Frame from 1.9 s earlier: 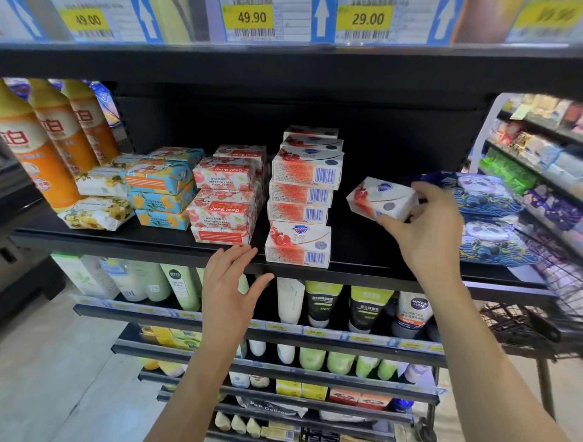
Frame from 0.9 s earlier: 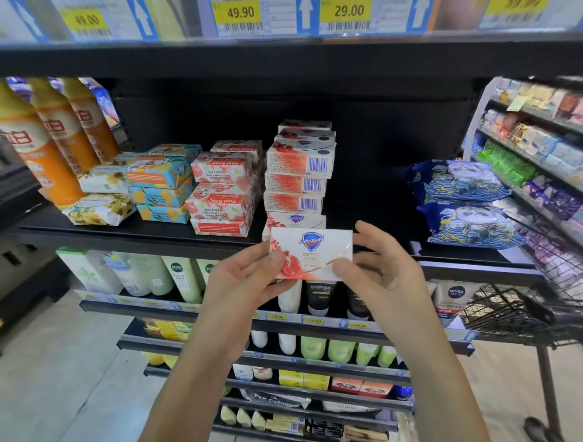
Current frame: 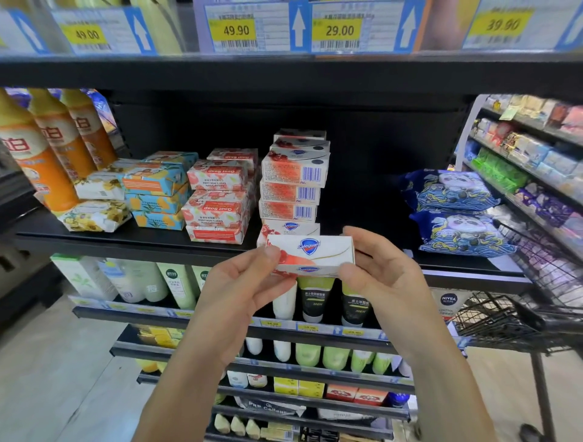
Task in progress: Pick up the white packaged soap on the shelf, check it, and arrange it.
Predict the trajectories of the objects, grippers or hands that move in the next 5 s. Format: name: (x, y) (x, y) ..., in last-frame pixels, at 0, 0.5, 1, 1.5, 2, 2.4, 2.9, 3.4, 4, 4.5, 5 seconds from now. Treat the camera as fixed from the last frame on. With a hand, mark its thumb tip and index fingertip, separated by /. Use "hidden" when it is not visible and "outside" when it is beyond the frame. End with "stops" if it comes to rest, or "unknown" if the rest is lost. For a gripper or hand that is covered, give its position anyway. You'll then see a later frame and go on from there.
white pomegranate soap box: (310, 255) (300, 243) (284, 234) (277, 240) (280, 237) (287, 238) (291, 246) (282, 244) (305, 251) (371, 227) (358, 220)
left hand: (273, 253)/(291, 253) (271, 238)/(266, 220) (243, 233)/(264, 233) (242, 250)/(255, 232) (226, 229)/(259, 237) (247, 234)/(267, 236) (254, 246)/(262, 228) (244, 246)/(260, 234) (277, 255)/(275, 232) (270, 263)/(256, 231) (270, 271)/(255, 253)
right hand: (344, 271)/(343, 234) (324, 243)/(321, 222) (302, 258)/(310, 206) (300, 239)/(301, 227) (302, 250)/(309, 221) (302, 251)/(313, 220) (317, 242)/(308, 239) (299, 272)/(310, 227) (300, 282)/(316, 227) (365, 249)/(386, 208) (357, 230)/(368, 213)

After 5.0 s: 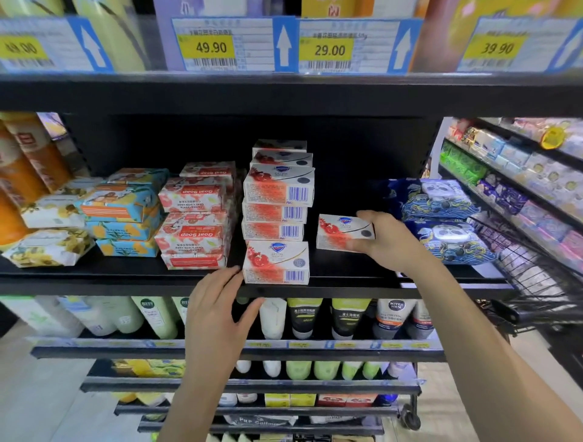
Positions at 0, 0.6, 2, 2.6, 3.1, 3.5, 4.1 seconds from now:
white pomegranate soap box: (345, 233) (338, 213) hidden (336, 197) stops
white pomegranate soap box: (279, 186) (279, 186) (286, 184) (360, 217) (340, 226) (340, 218) (347, 214)
white pomegranate soap box: (276, 262) (276, 262) (276, 262) (289, 265) (296, 272) (306, 273) (342, 260)
left hand: (259, 298)/(241, 276) (258, 297)/(239, 276) (277, 285)/(242, 242) (295, 280)/(258, 241) (295, 295)/(269, 252) (303, 296)/(281, 254) (336, 280)/(315, 236)
right hand: (345, 245)/(354, 225) (339, 221)/(349, 204) (293, 203)/(315, 170) (367, 237)/(389, 209) (343, 240)/(358, 219) (349, 230)/(356, 212) (352, 288)/(355, 231)

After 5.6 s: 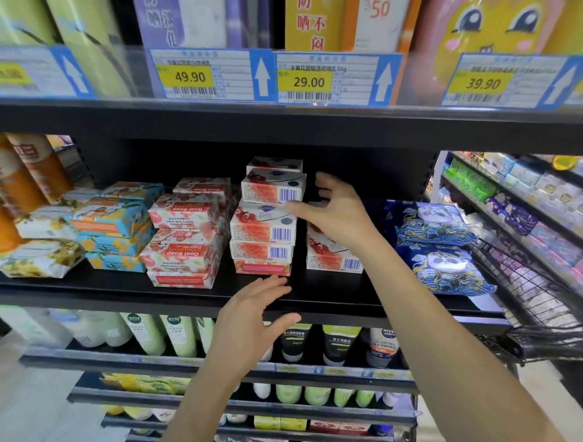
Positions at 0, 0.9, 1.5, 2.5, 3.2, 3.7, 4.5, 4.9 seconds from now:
white pomegranate soap box: (273, 186) (329, 195) (346, 210) (338, 281) (339, 273) (338, 267) stops
white pomegranate soap box: (263, 224) (267, 225) (273, 228) (270, 285) (284, 292) (305, 291) (352, 203) (327, 192)
left hand: (299, 313)/(293, 280) (277, 237)/(240, 195) (278, 241)/(242, 205) (268, 309)/(245, 262) (278, 319)/(259, 267) (297, 318)/(277, 263) (298, 317)/(295, 281) (298, 314)/(298, 285)
right hand: (285, 205)/(313, 173) (336, 210)/(355, 189) (355, 228)/(376, 205) (347, 296)/(357, 261) (348, 286)/(352, 255) (346, 282)/(352, 245) (346, 215)/(370, 193) (331, 201)/(349, 194)

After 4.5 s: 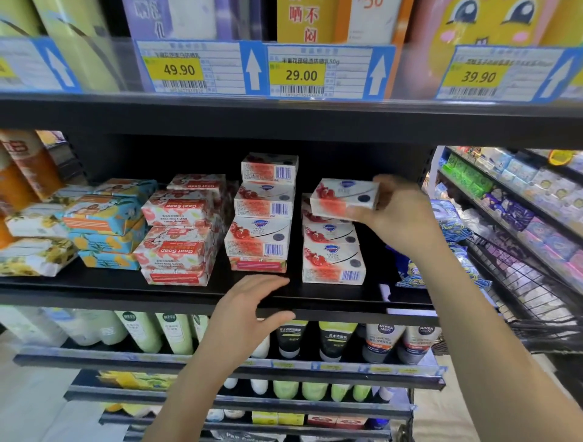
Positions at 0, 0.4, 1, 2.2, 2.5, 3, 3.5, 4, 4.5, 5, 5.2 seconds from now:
white pomegranate soap box: (344, 199) (321, 188) stops
white pomegranate soap box: (270, 169) (270, 169) (270, 169) (306, 171) (320, 174) (338, 177) (332, 209) (333, 207) (328, 203) stops
white pomegranate soap box: (264, 200) (264, 200) (264, 200) (266, 198) (271, 203) (275, 209) (274, 230) (278, 240) (283, 241) (306, 252) (334, 241)
left hand: (293, 314)/(290, 278) (293, 311)/(293, 281) (292, 311)/(292, 281) (278, 209)/(247, 171) (279, 210)/(250, 176) (281, 215)/(253, 196) (276, 245)/(251, 217) (277, 255)/(253, 221) (280, 258)/(257, 221) (295, 273)/(277, 222) (282, 286)/(279, 254)
right hand: (341, 211)/(365, 189) (327, 197)/(345, 190) (317, 190)/(332, 175) (317, 181)/(333, 173) (329, 183)/(347, 175) (350, 182)/(364, 181) (339, 218)/(349, 216) (343, 217)/(346, 202) (340, 209)/(349, 189) (319, 276)/(327, 222) (341, 260)/(357, 218)

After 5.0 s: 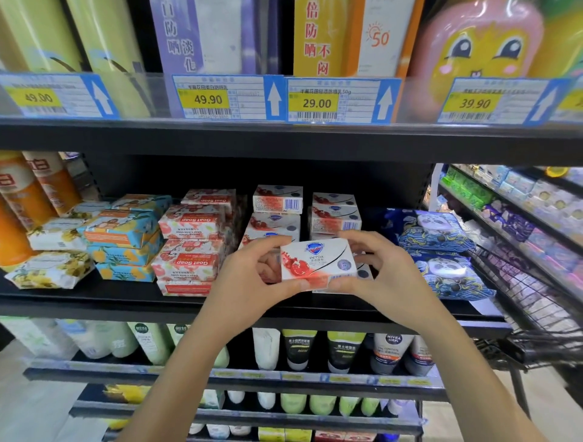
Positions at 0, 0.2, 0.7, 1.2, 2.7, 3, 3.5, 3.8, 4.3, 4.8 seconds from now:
white pomegranate soap box: (318, 262) (344, 252) (340, 236) (340, 230) stops
white pomegranate soap box: (278, 199) (278, 199) (278, 199) (278, 199) (329, 223) (341, 229) (349, 245) (348, 255) stops
white pomegranate soap box: (271, 239) (271, 239) (271, 239) (271, 239) (276, 250) (282, 253) (284, 257) (274, 260) (288, 276) (298, 278)
left hand: (308, 283)/(289, 235) (295, 296)/(291, 265) (293, 322)/(296, 290) (292, 320)/(295, 291) (278, 258)/(258, 228) (283, 264)/(258, 233) (285, 272)/(257, 251) (277, 276)/(242, 250) (291, 296)/(261, 269) (295, 306)/(265, 261)
right hand: (330, 285)/(336, 233) (351, 270)/(364, 230) (348, 246)/(354, 224) (349, 244)/(363, 221) (341, 239)/(355, 208) (353, 246)/(366, 216) (362, 263)/(377, 230) (359, 273)/(374, 240) (358, 274)/(368, 242) (361, 271)/(371, 242)

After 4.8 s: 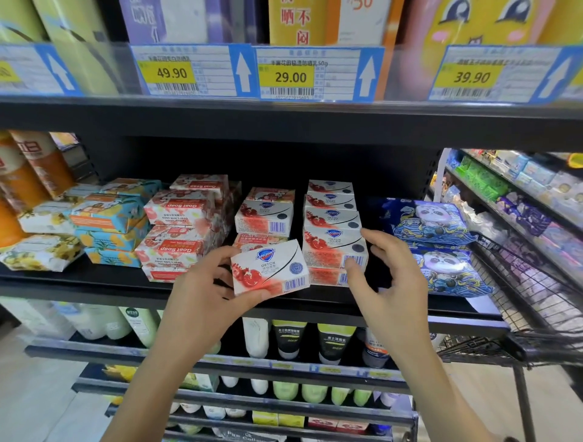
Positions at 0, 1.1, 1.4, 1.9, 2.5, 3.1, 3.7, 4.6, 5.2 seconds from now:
white pomegranate soap box: (270, 270) (334, 190) (332, 205) (333, 209) (331, 206) stops
white pomegranate soap box: (264, 218) (264, 218) (264, 218) (264, 218) (260, 217) (255, 220) (298, 171) (341, 229) (339, 232)
left hand: (272, 298)/(248, 250) (305, 314)/(298, 282) (298, 316)/(295, 284) stops
right hand: (349, 264)/(360, 233) (339, 205)/(350, 189) (341, 217)/(348, 201) (343, 221)/(344, 203) (274, 226)/(278, 192) (267, 236)/(285, 212) (310, 186)/(311, 156) (355, 246)/(355, 206) (350, 251)/(361, 217)

